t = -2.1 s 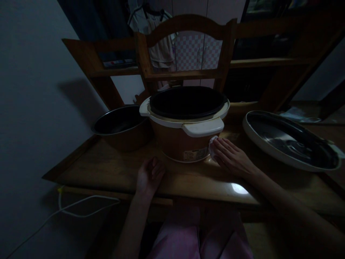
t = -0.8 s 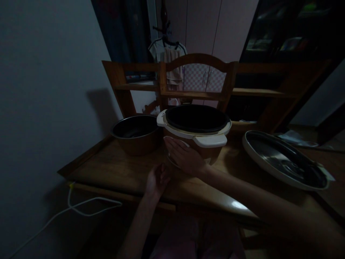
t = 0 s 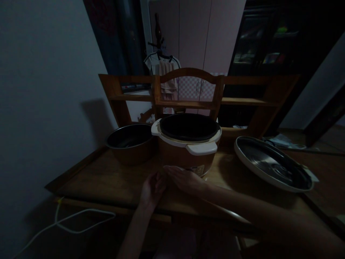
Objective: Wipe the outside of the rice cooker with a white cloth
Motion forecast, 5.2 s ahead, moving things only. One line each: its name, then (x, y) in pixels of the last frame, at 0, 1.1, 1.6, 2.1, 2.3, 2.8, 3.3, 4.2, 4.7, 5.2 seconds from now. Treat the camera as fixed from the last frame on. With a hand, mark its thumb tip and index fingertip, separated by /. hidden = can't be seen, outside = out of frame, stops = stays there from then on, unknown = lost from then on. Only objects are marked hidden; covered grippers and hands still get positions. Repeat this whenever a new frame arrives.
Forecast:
white cloth: hidden (164, 165) (185, 163) (174, 170) (185, 173) (190, 174) (192, 167) (195, 151) (204, 156) (233, 169)
left hand: (158, 172)/(156, 180) (159, 172)/(156, 180) (159, 172)/(156, 178) (159, 172)/(158, 179) (149, 139)/(154, 153) (188, 124)/(187, 133) (183, 121)/(183, 132) (185, 120)/(183, 131) (183, 116)/(183, 126) (182, 116)/(182, 125)
right hand: (178, 180)/(167, 173) (172, 177)/(162, 167) (195, 171)/(183, 164) (181, 180)/(169, 170) (195, 180)/(182, 169) (193, 182)/(194, 166) unknown

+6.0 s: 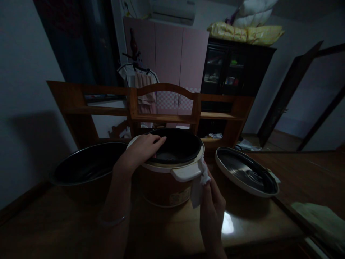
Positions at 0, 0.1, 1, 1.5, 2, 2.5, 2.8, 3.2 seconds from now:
white cloth: (200, 183) (199, 184) (183, 178) (181, 179) (183, 179) (189, 184) (213, 177) (198, 180)
right hand: (205, 182)/(206, 168) (202, 185)/(205, 169) (184, 195)/(175, 178) (185, 195)/(172, 180) (189, 196)/(176, 184) (195, 200)/(186, 186) (211, 190)/(215, 171) (199, 196)/(203, 175)

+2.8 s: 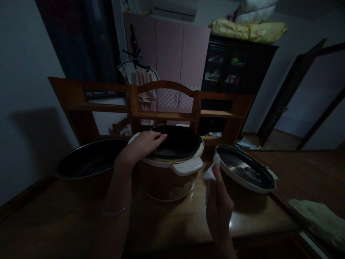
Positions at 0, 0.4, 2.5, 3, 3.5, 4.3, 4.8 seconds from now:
white cloth: (211, 171) (197, 174) hidden hidden (175, 218) (176, 219) (176, 222)
right hand: (210, 183)/(214, 166) (198, 189)/(202, 169) unknown

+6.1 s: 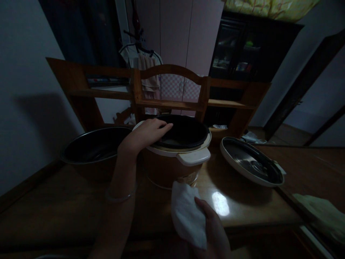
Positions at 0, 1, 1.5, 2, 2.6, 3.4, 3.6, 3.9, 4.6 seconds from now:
white cloth: (188, 213) (187, 214) (187, 216) (190, 219) (190, 206) (189, 208) (189, 209) stops
right hand: (191, 198)/(187, 201) (197, 189)/(181, 190) (193, 193)/(185, 196) (193, 196)/(185, 200) (196, 192)/(186, 191) (198, 196)/(189, 195) (196, 197)/(188, 194) (195, 198)/(187, 196) (194, 200)/(188, 198)

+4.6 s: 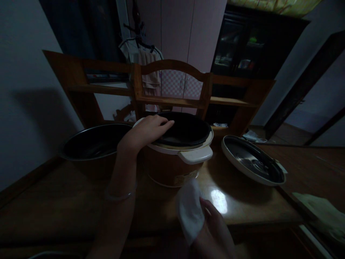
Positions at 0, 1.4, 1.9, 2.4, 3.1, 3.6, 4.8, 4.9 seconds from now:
white cloth: (190, 209) (188, 175) (167, 171) (170, 172) (174, 171) (174, 171) (161, 163) (160, 165)
right hand: (195, 198)/(189, 196) (172, 187)/(189, 169) (168, 187)/(158, 174) (175, 183)/(166, 169) (171, 187)/(167, 170) (169, 185)/(173, 168) (159, 181)/(152, 162) (160, 181)/(150, 165)

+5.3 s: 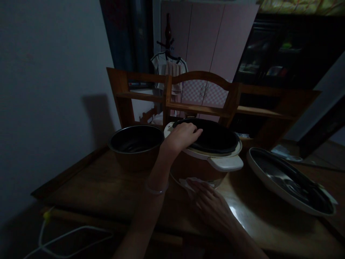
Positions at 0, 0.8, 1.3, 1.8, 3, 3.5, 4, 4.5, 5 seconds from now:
white cloth: (191, 186) (182, 170) (208, 178) (202, 176) stops
right hand: (196, 200)/(188, 188) (180, 187)/(176, 169) (197, 193)/(209, 175) (193, 192)/(200, 173) (202, 189)/(205, 173) (202, 190)/(200, 173) (199, 188)/(199, 171) stops

